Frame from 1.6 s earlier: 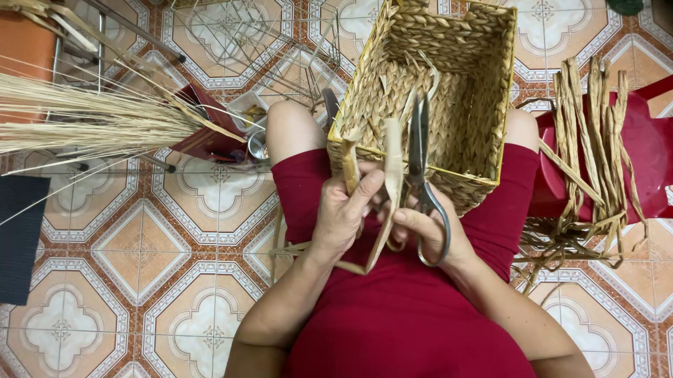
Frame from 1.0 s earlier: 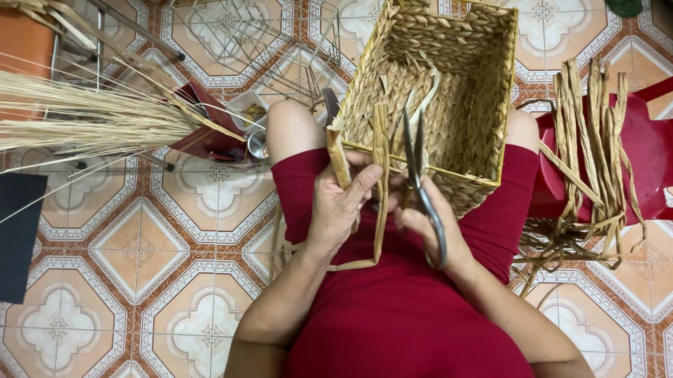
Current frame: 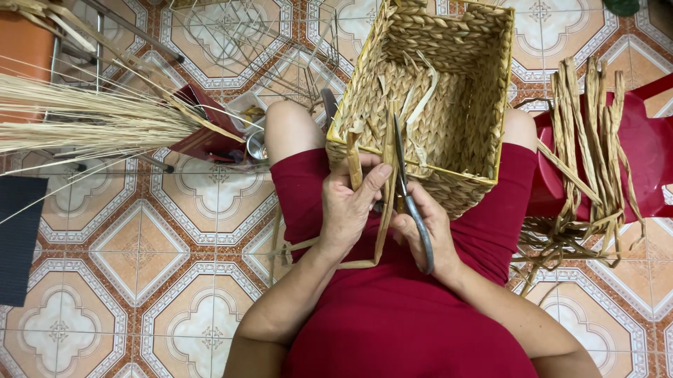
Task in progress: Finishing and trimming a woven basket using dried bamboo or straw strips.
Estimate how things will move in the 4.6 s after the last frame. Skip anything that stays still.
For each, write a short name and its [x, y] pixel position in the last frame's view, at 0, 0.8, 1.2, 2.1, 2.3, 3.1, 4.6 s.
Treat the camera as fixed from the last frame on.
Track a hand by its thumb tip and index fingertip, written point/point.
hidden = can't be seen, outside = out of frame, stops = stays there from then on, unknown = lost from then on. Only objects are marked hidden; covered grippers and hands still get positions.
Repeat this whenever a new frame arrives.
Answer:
metal scissors: [406, 194] [413, 195] [415, 195] [523, 167] [559, 165] [540, 156] [551, 139]
long dried straw strip: [383, 231] [387, 234] [389, 233] [397, 48] [486, 157] [445, 123] [434, 192]
left hand: [385, 169]/[382, 164] [393, 178]/[392, 174] [395, 181]/[395, 178] [397, 37]/[404, 30] [485, 149]/[506, 156] [448, 132]/[431, 106] [405, 218]/[411, 210]
right hand: [396, 218]/[390, 192] [408, 223]/[393, 188] [407, 219]/[395, 189] [521, 182]/[495, 157] [541, 176]/[528, 156] [514, 168]/[510, 150] [486, 164]/[516, 123]

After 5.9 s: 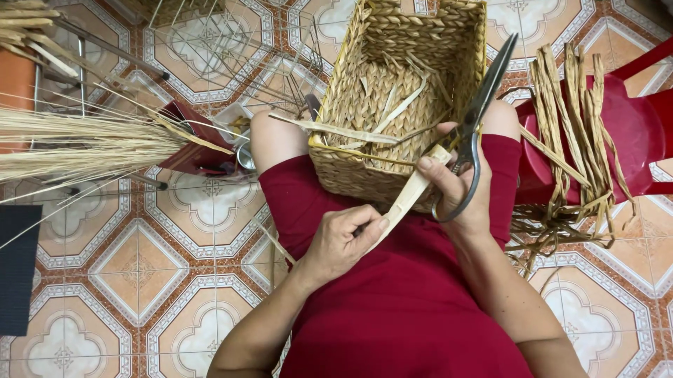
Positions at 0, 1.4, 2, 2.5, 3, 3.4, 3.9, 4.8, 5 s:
metal scissors: [469, 131] [390, 189] [392, 194] [397, 190] [411, 177] [400, 177] [404, 178] [421, 165] [391, 196]
long dried straw strip: [400, 208] [379, 219] [385, 228] [389, 233] [379, 229] [379, 231] [378, 167] [371, 204] [366, 208]
left hand: [384, 219]/[379, 229] [363, 164]/[361, 166] [371, 172]/[371, 176] [380, 178]/[375, 185] [365, 173]/[380, 168] [359, 172]/[377, 167] [376, 180]/[364, 173] [371, 179]/[371, 169] [360, 170]/[360, 163]
right hand: [423, 161]/[441, 129] [372, 229]/[392, 168] [374, 224]/[388, 176] [381, 223]/[389, 180] [396, 201]/[388, 179] [388, 213]/[376, 202] [380, 208]/[384, 178] [397, 194]/[393, 163] [380, 226]/[379, 182]

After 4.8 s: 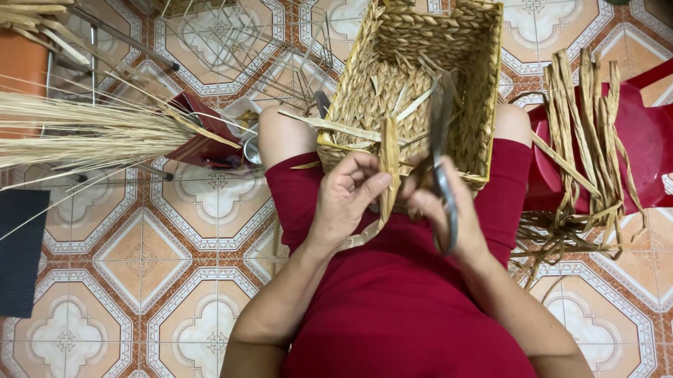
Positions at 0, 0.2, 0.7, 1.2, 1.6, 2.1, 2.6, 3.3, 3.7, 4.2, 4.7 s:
metal scissors: [440, 168] [406, 197] [402, 200] [402, 198] [407, 196] [409, 194] [409, 193] [441, 175] [469, 141] [537, 119] [426, 196]
long dried straw strip: [386, 205] [380, 208] [379, 208] [381, 209] [387, 210] [389, 213] [389, 212] [388, 169] [392, 197] [391, 206] [382, 214]
left hand: [387, 179]/[387, 169] [377, 170]/[377, 162] [373, 168]/[373, 162] [374, 167]/[374, 161] [385, 174]/[382, 170] [390, 179]/[386, 176] [391, 180]/[385, 176] [391, 181]/[379, 178] [410, 199]/[393, 182] [398, 191]/[396, 191] [384, 158]/[381, 156]
right hand: [413, 196]/[410, 164] [393, 228]/[394, 182] [387, 229]/[387, 187] [393, 226]/[392, 197] [399, 222]/[392, 192] [402, 218]/[392, 191] [401, 216]/[393, 194] [412, 200]/[421, 169] [418, 172]/[441, 135] [493, 136]/[505, 111] [402, 230]/[424, 180]

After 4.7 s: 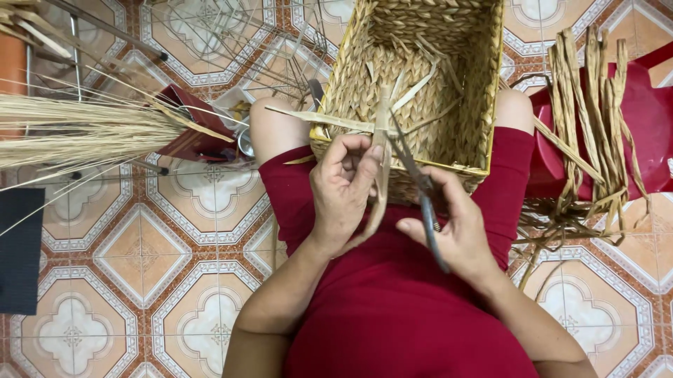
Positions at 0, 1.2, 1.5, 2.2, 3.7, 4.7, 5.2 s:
metal scissors: [423, 189] [403, 188] [507, 170] [640, 153] [592, 153] stops
long dried straw strip: [377, 210] [397, 209] [401, 215] [308, 202] [488, 209] [466, 165] [469, 162]
left hand: [378, 151]/[374, 149] [373, 153]/[372, 154] [371, 153]/[372, 153] [311, 153]/[314, 146] [321, 203]/[320, 198] [373, 47]/[373, 39] [384, 93]/[394, 74]
right hand: [398, 224]/[420, 173] [385, 224]/[409, 172] [479, 182]/[491, 151] [610, 163]/[637, 158] outside [465, 184]/[460, 168] [468, 179]/[478, 163]

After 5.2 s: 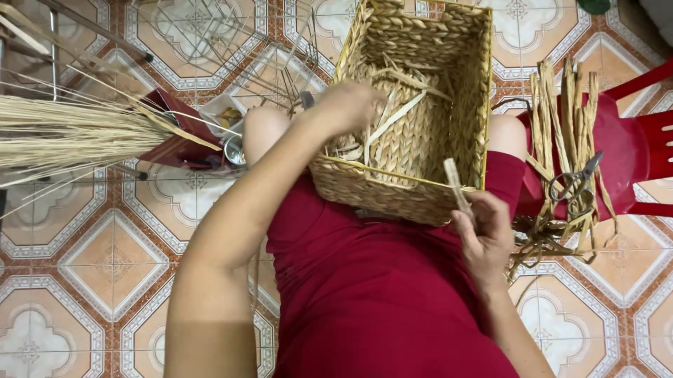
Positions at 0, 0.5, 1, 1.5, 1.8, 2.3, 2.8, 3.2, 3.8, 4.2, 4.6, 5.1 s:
rectangular woven basket: [410, 110] [420, 118] [416, 125] [405, 130] [399, 133] [402, 125] stops
long dried straw strip: [459, 194] [511, 178] [509, 183] [409, 227] [387, 226] [384, 220] [375, 217] [377, 214] [402, 227] [405, 228] [411, 225] [403, 221]
left hand: [377, 121]/[387, 103] [341, 144]/[341, 126] [335, 169]/[331, 145] [345, 193]/[345, 183] [346, 198]/[344, 192] [345, 192]/[342, 177] [349, 194]/[352, 174] [352, 183]/[354, 178] [338, 170]/[337, 166] [331, 179]/[337, 172] stops
right hand: [457, 211]/[467, 196] [493, 189]/[495, 183] [493, 191]/[498, 185] [430, 245]/[413, 249] [403, 240]/[396, 258] [394, 229]/[388, 242] [384, 222]/[377, 234] [387, 220]/[379, 233] [352, 179]/[354, 167] [349, 172]/[346, 171] [347, 173]/[350, 174] [344, 174]/[345, 174]

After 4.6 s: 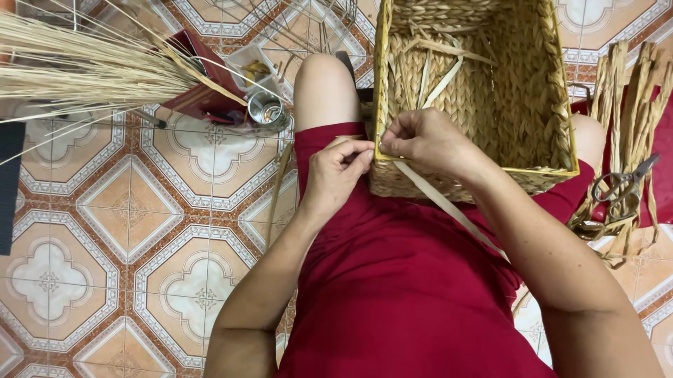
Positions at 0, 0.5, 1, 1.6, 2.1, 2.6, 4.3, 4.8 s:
rectangular woven basket: [473, 92] [473, 92] [473, 92] [471, 77] [467, 83] [468, 77] stops
long dried straw strip: [450, 210] [442, 205] [439, 190] [422, 180] [422, 178] [394, 202] [491, 37] [477, 51]
left hand: [371, 152]/[374, 144] [369, 151]/[370, 145] [356, 151]/[358, 143] [361, 131]/[360, 139] [363, 131]/[363, 134] [359, 134]/[361, 129] [380, 122]/[375, 121] [384, 125]/[378, 119]
right hand: [386, 147]/[389, 148] [383, 148]/[384, 148] [423, 128]/[426, 125] [425, 146]/[443, 156] [422, 191]/[437, 176] [398, 217]/[400, 201] unknown

